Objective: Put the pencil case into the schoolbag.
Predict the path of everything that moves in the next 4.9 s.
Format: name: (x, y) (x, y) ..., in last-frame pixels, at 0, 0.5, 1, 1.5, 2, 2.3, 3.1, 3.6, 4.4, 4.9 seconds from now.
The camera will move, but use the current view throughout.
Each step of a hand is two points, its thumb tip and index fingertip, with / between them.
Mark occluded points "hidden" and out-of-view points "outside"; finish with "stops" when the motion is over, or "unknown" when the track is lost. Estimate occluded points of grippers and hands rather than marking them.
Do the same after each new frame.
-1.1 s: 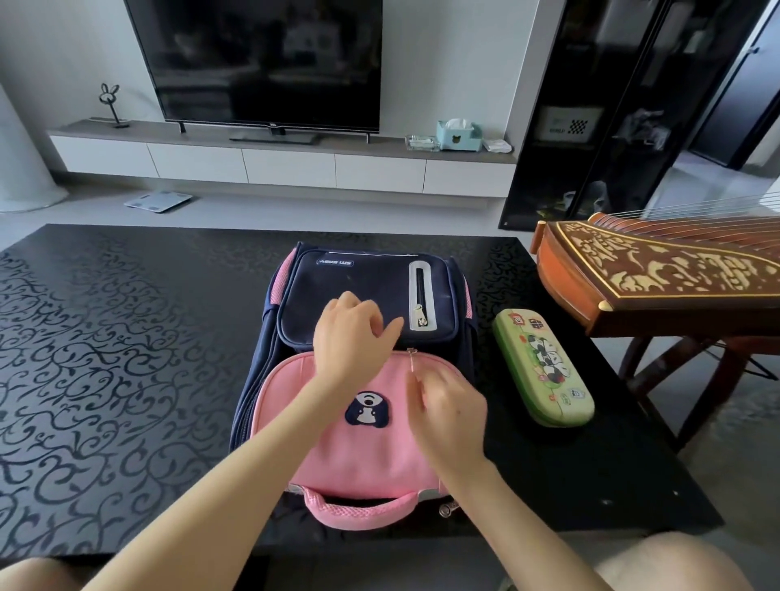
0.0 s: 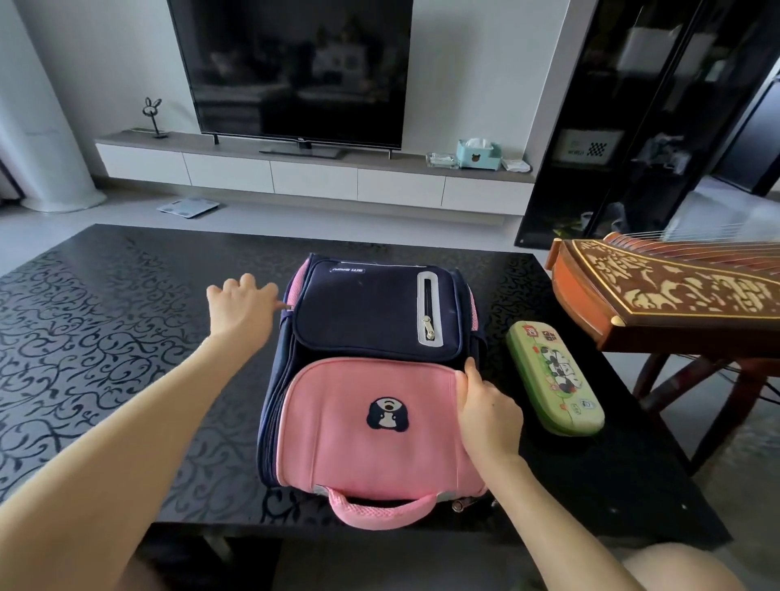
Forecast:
pink and navy schoolbag: (372, 368) (379, 367) (383, 367) (381, 365) (385, 368) (382, 365) (381, 355) (378, 351) (373, 351) (371, 353)
green pencil case: (555, 377) (552, 373) (558, 374) (481, 370) (395, 334) (407, 332) (380, 332) (372, 333) hidden hidden
left hand: (272, 300)/(264, 293) (371, 358)/(357, 321) (363, 346)/(357, 334) (366, 260)/(359, 269) (375, 291)/(373, 289) (399, 303)/(395, 303) (328, 340)/(311, 286) (315, 331)/(307, 293) (286, 320)/(284, 327) (294, 346)/(287, 363)
right hand: (467, 379)/(474, 353) (538, 425)/(585, 384) (558, 372)/(576, 384) (535, 437)/(528, 353) (437, 359)/(459, 332) (429, 345)/(465, 284) (437, 334)/(438, 293) (449, 326)/(447, 311) (322, 341)/(330, 319) (321, 344)/(331, 321)

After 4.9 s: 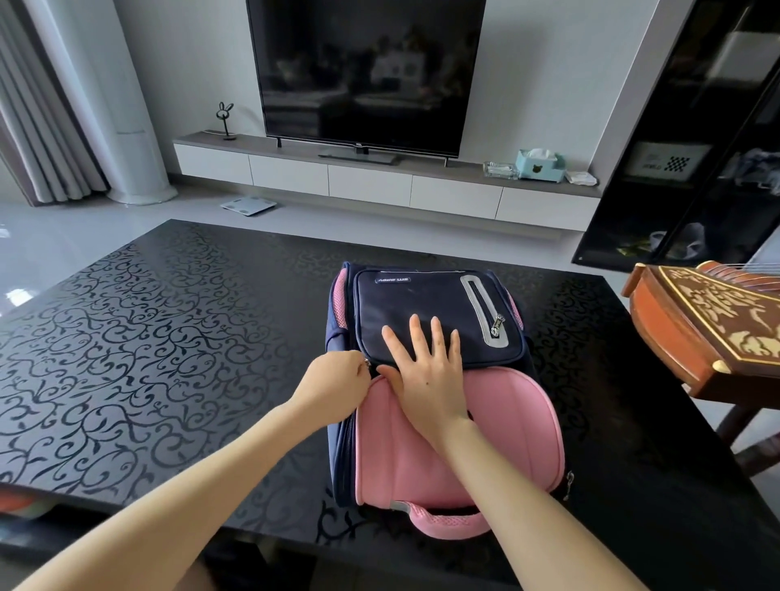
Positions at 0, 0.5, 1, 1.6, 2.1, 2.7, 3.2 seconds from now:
pink and navy schoolbag: (436, 378) (445, 391) (460, 400) (467, 410) (448, 442) (492, 392) (564, 309)
left hand: (357, 363)/(351, 381) (375, 367)/(356, 392) (381, 389)/(419, 356) (398, 399)/(422, 372) (464, 426)/(471, 406) (521, 300)/(502, 303) (530, 220)/(512, 229)
right hand: (384, 363)/(393, 338) (377, 368)/(393, 380) (413, 403)/(421, 414) (558, 373)/(572, 396) (560, 412)/(578, 438) (580, 383)/(572, 371) (631, 347)/(673, 331)

